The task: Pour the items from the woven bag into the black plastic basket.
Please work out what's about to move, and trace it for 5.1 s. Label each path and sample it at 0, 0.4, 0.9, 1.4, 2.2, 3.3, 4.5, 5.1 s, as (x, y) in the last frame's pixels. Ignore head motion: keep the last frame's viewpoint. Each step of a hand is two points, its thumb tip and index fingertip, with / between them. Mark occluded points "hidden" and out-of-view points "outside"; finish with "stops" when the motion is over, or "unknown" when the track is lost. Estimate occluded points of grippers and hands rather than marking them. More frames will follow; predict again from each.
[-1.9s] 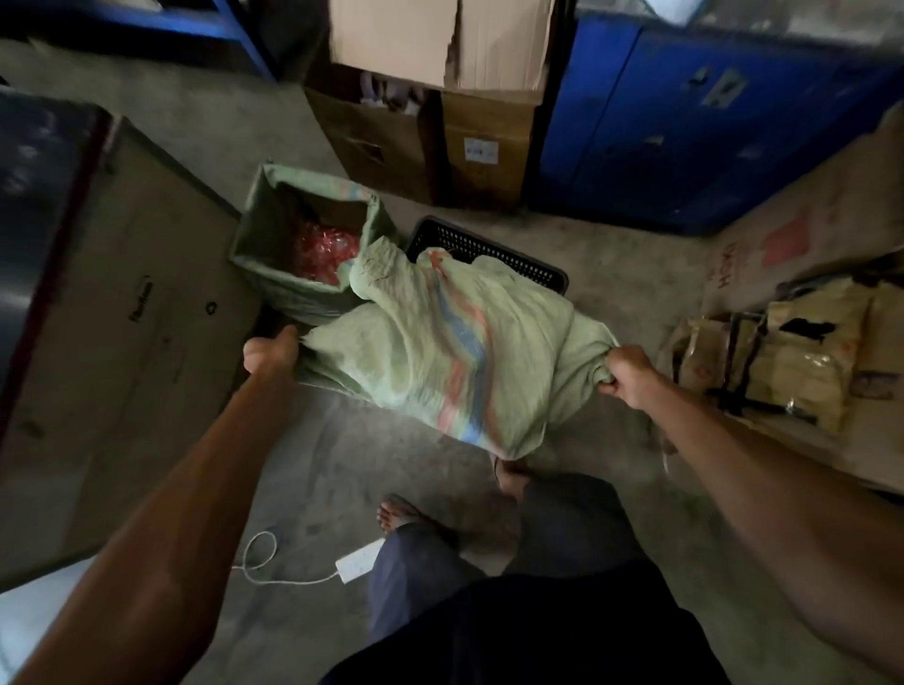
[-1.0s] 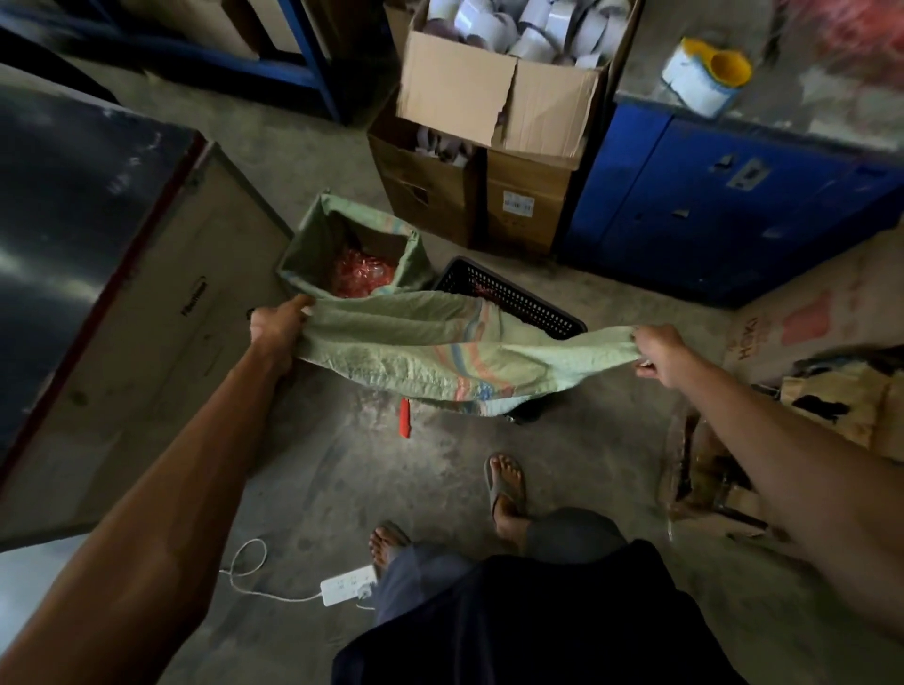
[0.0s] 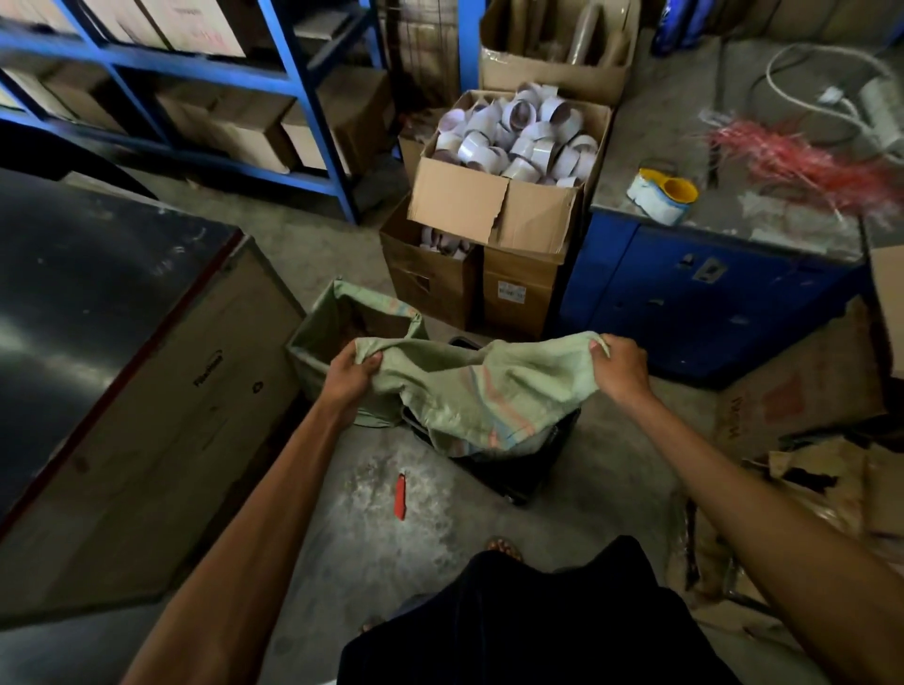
green striped woven bag with white label: (480, 393) (479, 361) (483, 330) (487, 298) (497, 326) (535, 325) (568, 183) (542, 195)
left hand: (381, 354)/(386, 346) (369, 319)/(369, 303) (365, 276)/(364, 255) (343, 234)/(320, 199) (502, 272)/(485, 204) (587, 196)/(565, 182) outside/(587, 9) (358, 158)/(397, 185)
right hand: (597, 337)/(592, 351) (617, 267)/(609, 274) (631, 225)/(625, 239) (702, 165)/(685, 190) (547, 149)/(521, 178) (526, 275)/(575, 200) (558, 362)/(669, 240) (633, 188)/(667, 142)

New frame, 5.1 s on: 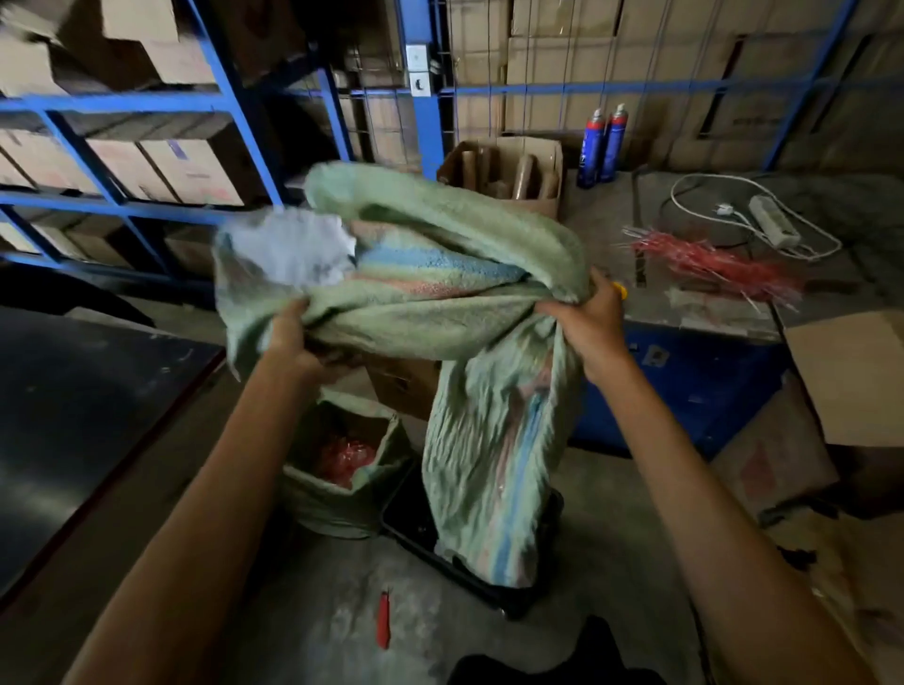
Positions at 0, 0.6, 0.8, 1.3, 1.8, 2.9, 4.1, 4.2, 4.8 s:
green striped woven bag with white label: (466, 311) (497, 313) (483, 333) (416, 276) (364, 267) (138, 585) (284, 413) (292, 403) (335, 431)
left hand: (316, 291)/(351, 309) (464, 399)/(410, 267) (503, 359)/(466, 308) (390, 289)/(377, 269) (384, 267)/(419, 275) (119, 578)/(113, 554) (277, 419)/(268, 435) (283, 408)/(275, 423) (321, 432)/(308, 440)
right hand: (532, 302)/(555, 267) (479, 250)/(494, 179) (461, 247)/(464, 176) (508, 386)/(542, 233) (439, 354)/(474, 274) (146, 572)/(187, 502) (283, 419)/(312, 395) (293, 413)/(318, 388) (339, 441)/(348, 422)

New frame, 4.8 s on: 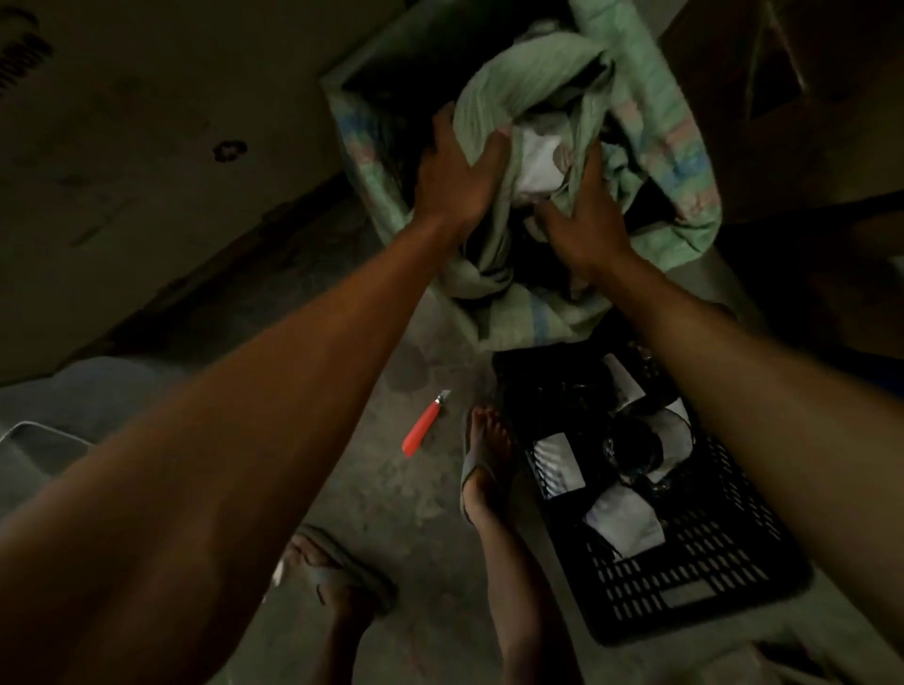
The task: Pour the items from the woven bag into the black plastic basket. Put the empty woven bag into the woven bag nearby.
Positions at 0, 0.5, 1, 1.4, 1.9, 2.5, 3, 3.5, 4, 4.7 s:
green striped woven bag with white label: (534, 148) (539, 163) (552, 168) stops
red utility knife: (424, 424) (424, 424) (424, 424) (424, 424) (417, 421) (408, 418) (50, 589) hidden hidden hidden
left hand: (498, 129)/(452, 111) (487, 173)/(452, 142) (330, 488)/(306, 455) (339, 503)/(315, 472) unknown
right hand: (529, 194)/(579, 138) (540, 237)/(600, 179) (391, 465)/(414, 415) (393, 455)/(422, 452) unknown

